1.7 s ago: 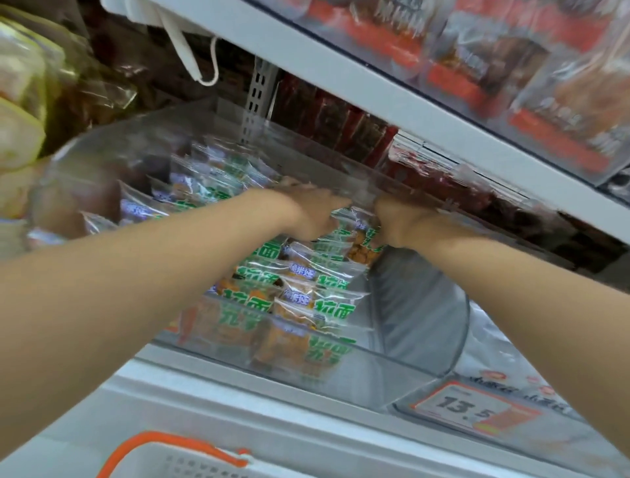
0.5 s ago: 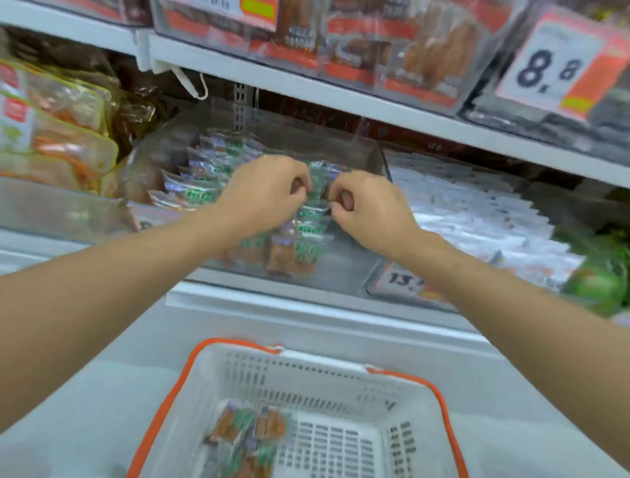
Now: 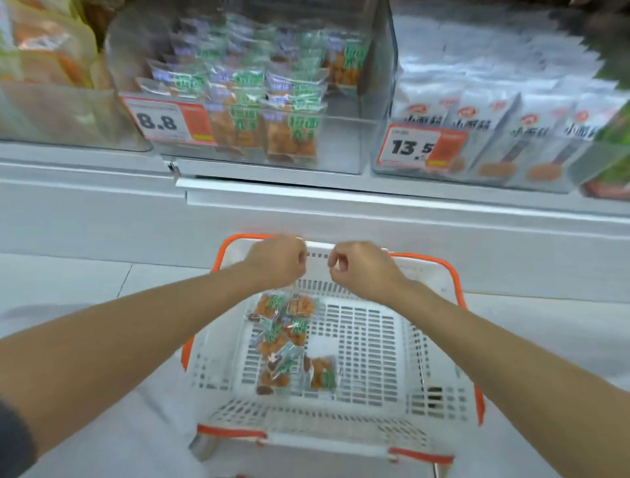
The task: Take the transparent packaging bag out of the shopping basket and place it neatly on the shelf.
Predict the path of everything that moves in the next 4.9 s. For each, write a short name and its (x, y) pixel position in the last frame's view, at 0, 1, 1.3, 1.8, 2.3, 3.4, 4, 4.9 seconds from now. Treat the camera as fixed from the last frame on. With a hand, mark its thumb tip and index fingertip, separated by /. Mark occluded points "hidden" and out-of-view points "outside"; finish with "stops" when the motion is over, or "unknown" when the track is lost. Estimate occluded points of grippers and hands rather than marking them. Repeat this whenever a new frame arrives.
clear snack packet with green lettering: (270, 306) (297, 313) (349, 272) (349, 224) (335, 191) (352, 13) (340, 59) (337, 66)
left hand: (298, 263)/(301, 264) (305, 326)/(290, 328) (343, 301)/(337, 259) (351, 270)/(345, 237) (341, 235)/(336, 207) (318, 44)/(304, 44) (312, 51)/(300, 33) (313, 53)/(305, 33)
right hand: (335, 270)/(329, 271) (339, 311)/(349, 323) (346, 250)/(345, 267) (359, 203)/(354, 205) (353, 201)/(347, 178) (367, 7)/(367, 0) (358, 51)/(357, 48) (347, 72)/(355, 54)

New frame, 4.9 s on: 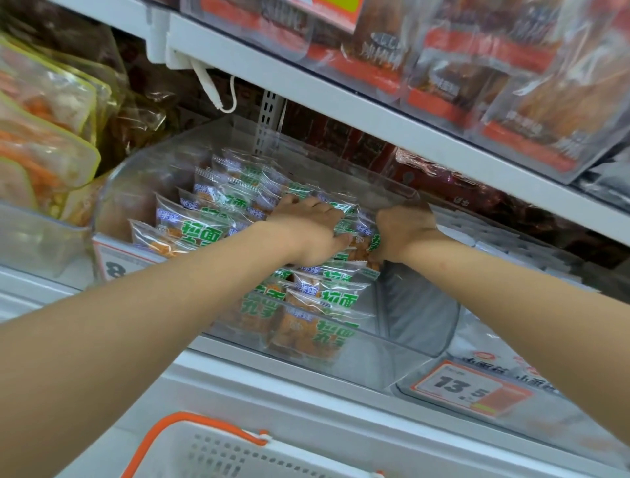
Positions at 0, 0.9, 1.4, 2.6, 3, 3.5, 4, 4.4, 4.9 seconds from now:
clear snack packet with green lettering: (365, 242) (385, 257) (385, 257) (385, 257) (385, 257) (385, 257) (385, 257) hidden hidden
clear snack packet with green lettering: outside outside outside outside outside (391, 466) (422, 234) (376, 256) (368, 261)
left hand: (351, 233)/(342, 206) (320, 431)/(311, 467) outside outside outside outside/(368, 450) (372, 267)/(356, 221) (355, 273)/(343, 232) (356, 270)/(345, 231)
right hand: (374, 250)/(386, 238) (370, 476)/outside outside outside (411, 475)/outside (407, 477)/(400, 409) (439, 244)/(433, 207) (383, 260)/(398, 248) (387, 251)/(386, 243)

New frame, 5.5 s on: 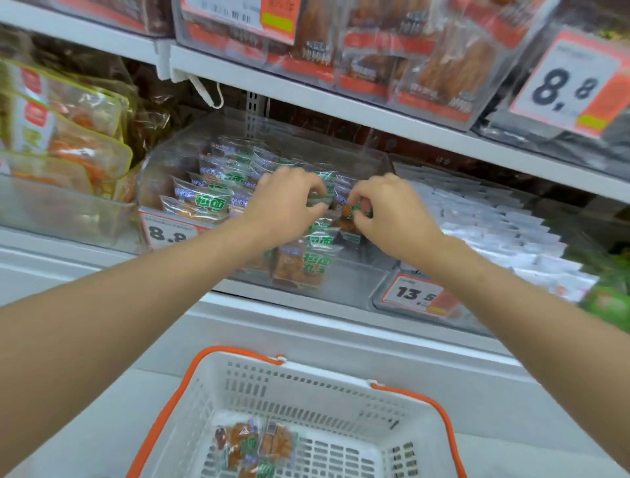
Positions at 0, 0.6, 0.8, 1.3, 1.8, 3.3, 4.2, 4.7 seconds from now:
clear snack packet with green lettering: (238, 440) (238, 440) (238, 440) (242, 442) (293, 406) (330, 369) (355, 211) (349, 224)
left hand: (328, 202)/(324, 193) (259, 412)/(260, 407) (234, 450)/(228, 457) (239, 468)/(230, 473) (281, 424)/(273, 426) (331, 368)/(328, 367) (343, 199)/(336, 197) (339, 204)/(331, 195)
right hand: (361, 209)/(351, 205) (338, 442)/(328, 443) outside outside (344, 392)/(352, 434) (353, 375)/(352, 365) (364, 206)/(375, 203) (349, 222)/(370, 204)

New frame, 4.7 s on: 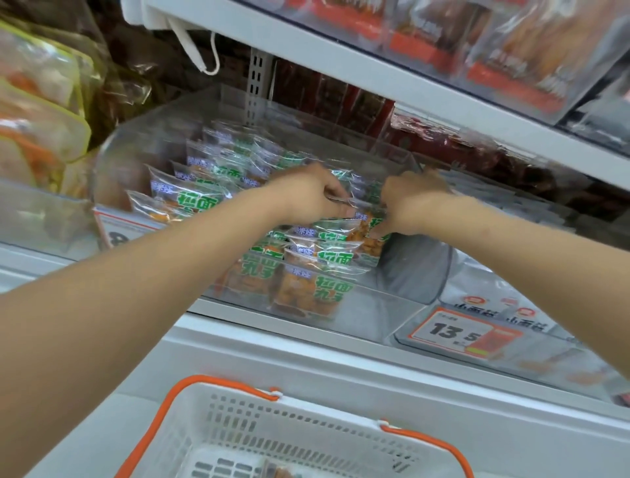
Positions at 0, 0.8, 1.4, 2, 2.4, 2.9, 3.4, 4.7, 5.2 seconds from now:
clear snack packet with green lettering: outside outside outside outside outside outside (378, 453) (374, 243) (367, 248)
left hand: (360, 212)/(348, 199) (344, 199)/(342, 199) outside outside outside (419, 412)/(363, 451) (386, 375)/(376, 391) (359, 243)/(333, 195) (358, 244)/(336, 200)
right hand: (367, 233)/(396, 214) (382, 220)/(379, 218) outside outside outside (391, 449)/(386, 468) (389, 421)/(365, 436) (375, 239)/(386, 209) (365, 249)/(388, 224)

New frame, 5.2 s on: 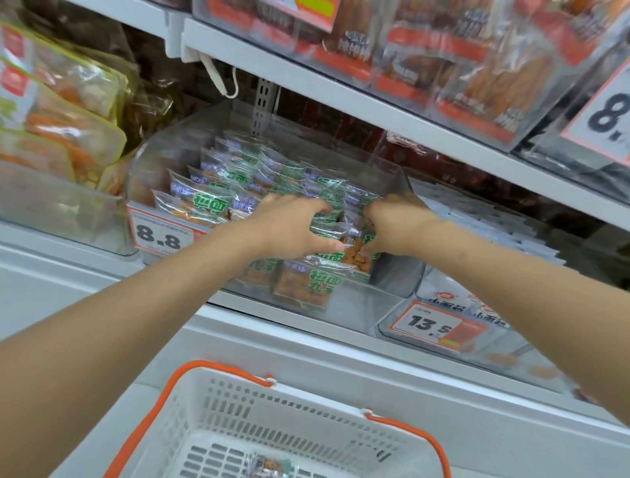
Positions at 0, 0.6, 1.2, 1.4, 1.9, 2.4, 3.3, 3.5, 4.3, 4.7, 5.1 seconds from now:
clear snack packet with green lettering: outside outside outside outside outside outside (380, 422) (384, 420) (429, 293) (388, 212) (364, 249)
left hand: (349, 245)/(332, 206) (352, 233)/(340, 209) (273, 452)/(264, 454) outside outside outside/(284, 461) (375, 353)/(346, 402) (381, 350)/(343, 386) (376, 244)/(377, 260) (326, 232)/(322, 214) (326, 231)/(324, 213)
right hand: (356, 251)/(377, 229) (363, 230)/(372, 216) (325, 473)/(322, 463) outside outside outside/(328, 450) (392, 356)/(409, 431) (403, 351)/(429, 444) (429, 309)/(431, 266) (392, 221)/(398, 197) (372, 252)/(392, 239)

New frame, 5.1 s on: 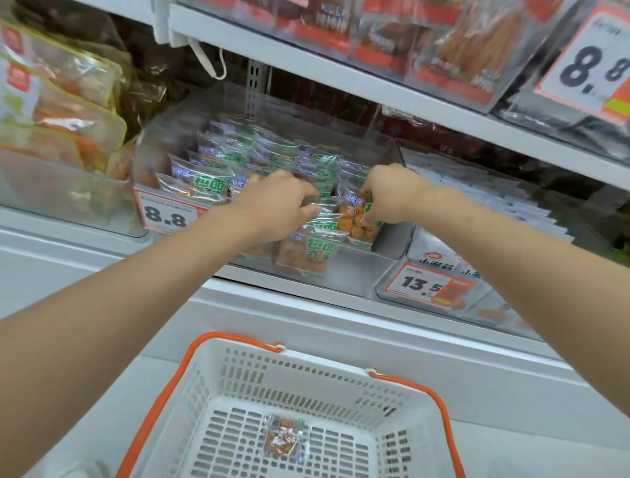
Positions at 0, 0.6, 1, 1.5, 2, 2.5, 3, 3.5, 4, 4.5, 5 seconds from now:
clear snack packet with green lettering: (357, 219) (356, 226) (357, 235) (357, 235) (357, 235) (357, 235) (357, 235) (357, 235) (357, 235) hidden hidden
clear snack packet with green lettering: outside outside outside outside outside outside (324, 395) (339, 352) (371, 299) (381, 217) (356, 246)
left hand: (320, 203)/(318, 188) (319, 202)/(315, 194) (325, 181)/(325, 184) (308, 389)/(302, 391) (274, 433)/(264, 434) (309, 393)/(279, 424) (315, 299)/(290, 355) (318, 281)/(300, 330) (351, 276)/(320, 244) (324, 252)/(319, 209) (320, 252)/(319, 209)
right hand: (366, 222)/(383, 207) (351, 237)/(364, 211) (357, 202)/(360, 184) (320, 450)/(317, 430) outside (293, 455)/(298, 452) (334, 364)/(333, 377) (343, 363)/(340, 352) (373, 308)/(376, 303) (395, 218)/(410, 221) (368, 239)/(377, 232)

